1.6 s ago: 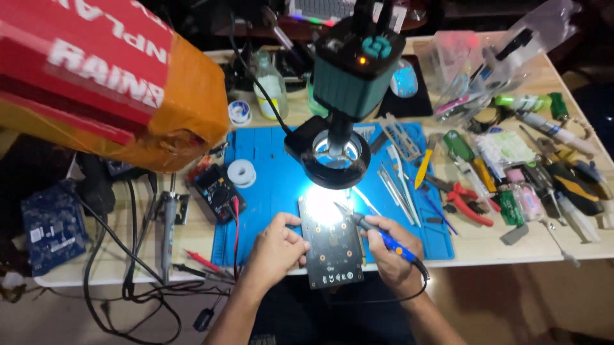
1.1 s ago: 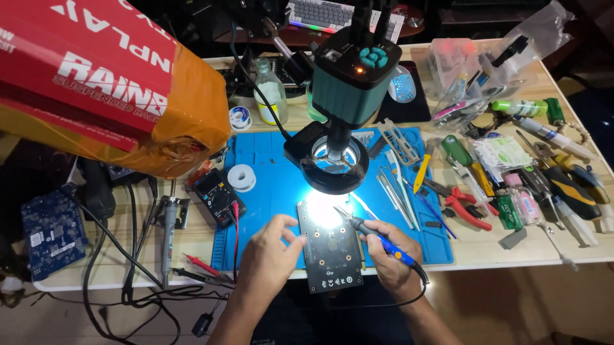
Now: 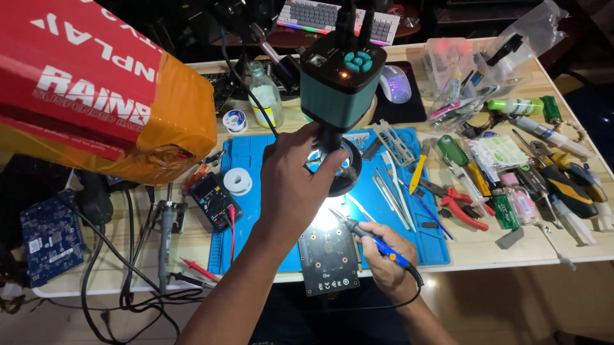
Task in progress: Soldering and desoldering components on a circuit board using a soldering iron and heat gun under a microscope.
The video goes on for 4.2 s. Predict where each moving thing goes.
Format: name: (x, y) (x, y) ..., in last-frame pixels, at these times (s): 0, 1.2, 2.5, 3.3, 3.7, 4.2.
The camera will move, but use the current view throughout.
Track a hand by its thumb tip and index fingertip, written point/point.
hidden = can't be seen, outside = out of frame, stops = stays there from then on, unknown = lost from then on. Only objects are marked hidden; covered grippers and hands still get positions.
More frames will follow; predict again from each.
left hand: (342, 155)/(332, 130) (321, 186)/(301, 159) (302, 231)/(299, 225) stops

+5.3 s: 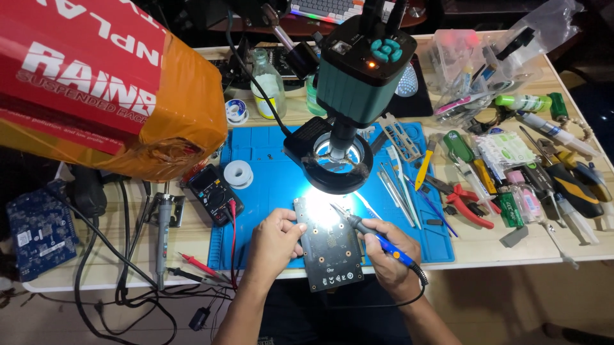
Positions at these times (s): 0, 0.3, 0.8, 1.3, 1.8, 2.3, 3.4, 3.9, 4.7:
right hand: (368, 234)/(362, 223) (368, 234)/(363, 223) (368, 234)/(362, 223) (368, 234)/(363, 223) (369, 234)/(363, 223) (369, 235)/(363, 223) (373, 236)/(370, 226) (377, 241)/(372, 231) (375, 240)/(371, 231)

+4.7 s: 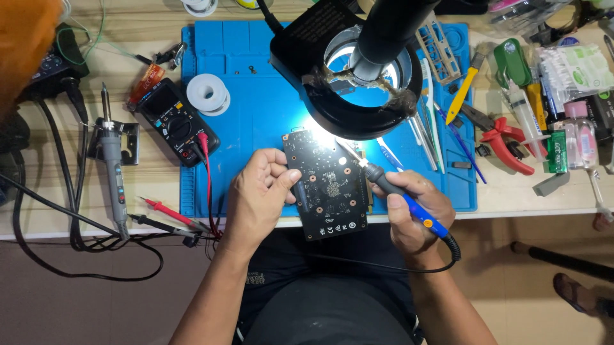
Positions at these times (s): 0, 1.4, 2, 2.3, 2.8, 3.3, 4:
blue-handled soldering iron: (403, 197) (398, 187) (396, 182) (397, 184) stops
right hand: (392, 193)/(386, 180) (383, 174)/(376, 160) stops

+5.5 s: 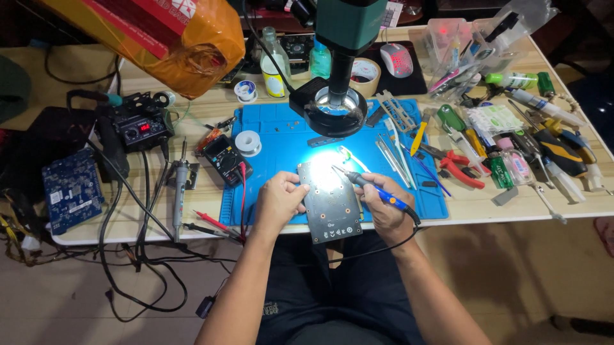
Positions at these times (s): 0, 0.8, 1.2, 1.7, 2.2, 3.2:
blue-handled soldering iron: (378, 192) (380, 179) (370, 151) (384, 160) (371, 157) (354, 179)
right hand: (366, 183)/(362, 174) (371, 172)/(370, 162) (354, 144)/(353, 143) (375, 168)/(373, 159) (367, 153)/(360, 148) (347, 175)/(343, 163)

